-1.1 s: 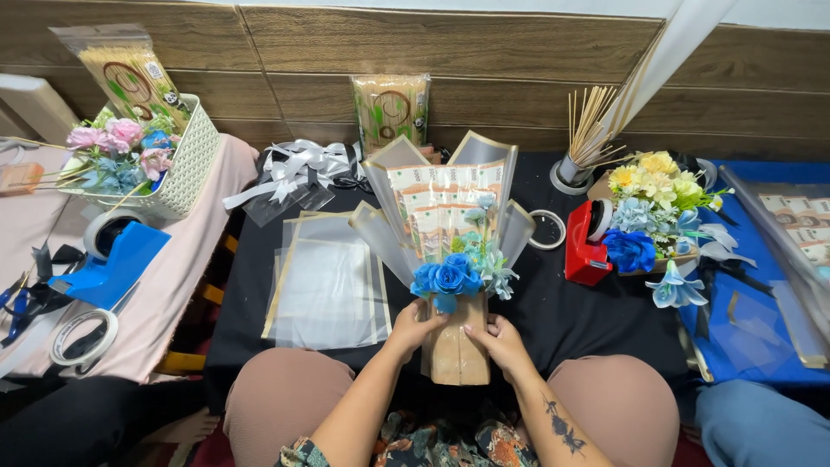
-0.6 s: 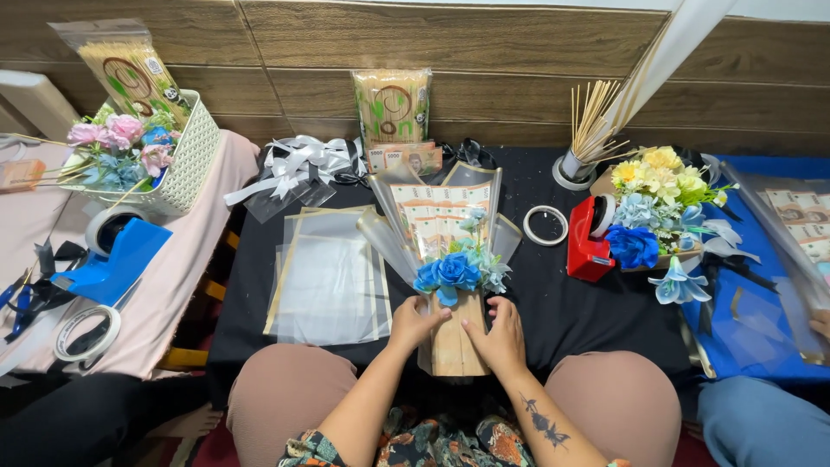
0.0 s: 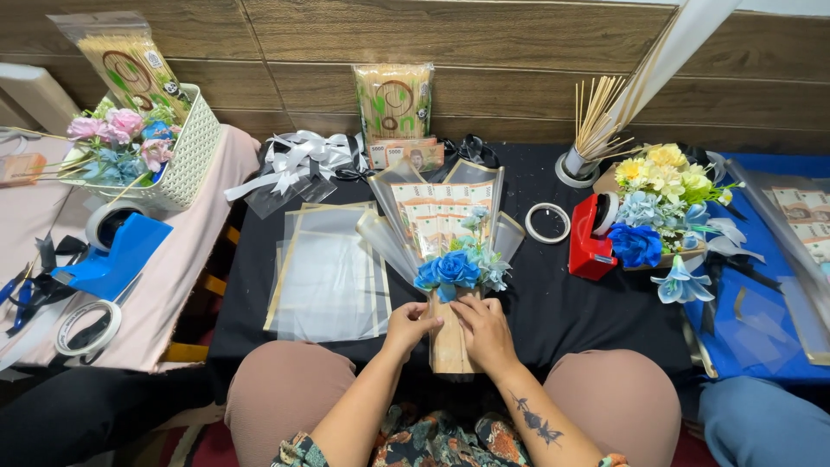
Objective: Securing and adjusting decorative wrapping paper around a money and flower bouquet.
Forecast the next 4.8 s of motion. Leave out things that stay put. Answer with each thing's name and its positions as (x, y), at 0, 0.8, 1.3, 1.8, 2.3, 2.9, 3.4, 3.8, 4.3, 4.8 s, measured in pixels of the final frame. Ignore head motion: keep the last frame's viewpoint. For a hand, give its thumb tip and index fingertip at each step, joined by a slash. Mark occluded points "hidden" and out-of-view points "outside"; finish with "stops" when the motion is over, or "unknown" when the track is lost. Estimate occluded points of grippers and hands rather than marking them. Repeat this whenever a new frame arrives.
left hand: (445, 318)/(426, 308) (443, 320)/(431, 314) (453, 332)/(443, 319) (440, 335)/(442, 318) (436, 330)/(432, 311) (440, 328)/(428, 320) (446, 332)/(433, 323) stops
right hand: (461, 320)/(450, 306) (463, 321)/(451, 307) (465, 324)/(452, 305) (446, 318)/(454, 309) (447, 321)/(454, 310) (447, 321)/(453, 310) (450, 320)/(454, 308) (451, 319)/(454, 307) (614, 244)/(617, 245) (607, 232)/(596, 253)

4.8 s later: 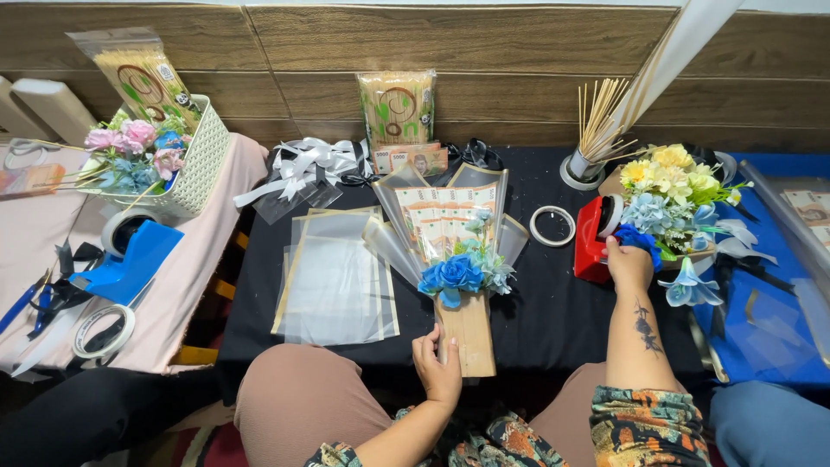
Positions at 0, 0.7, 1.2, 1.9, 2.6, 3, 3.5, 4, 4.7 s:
strip of clear tape: hidden (601, 274) (559, 274) (499, 289) (439, 304) (443, 308) hidden hidden hidden
left hand: (452, 342)/(438, 330) (451, 342)/(437, 328) (453, 341)/(439, 328) (452, 340)/(439, 330) (450, 346)/(443, 331) (450, 343)/(425, 322) (451, 342)/(438, 317) (457, 321)/(430, 309) (463, 328)/(451, 304)
right hand: (611, 236)/(601, 256) (599, 274)/(598, 284) (560, 274)/(558, 284) (441, 313)/(440, 316) (451, 308)/(455, 308) (444, 311)/(471, 311) (478, 312)/(482, 307) (478, 327)/(499, 317) (477, 331)/(479, 318)

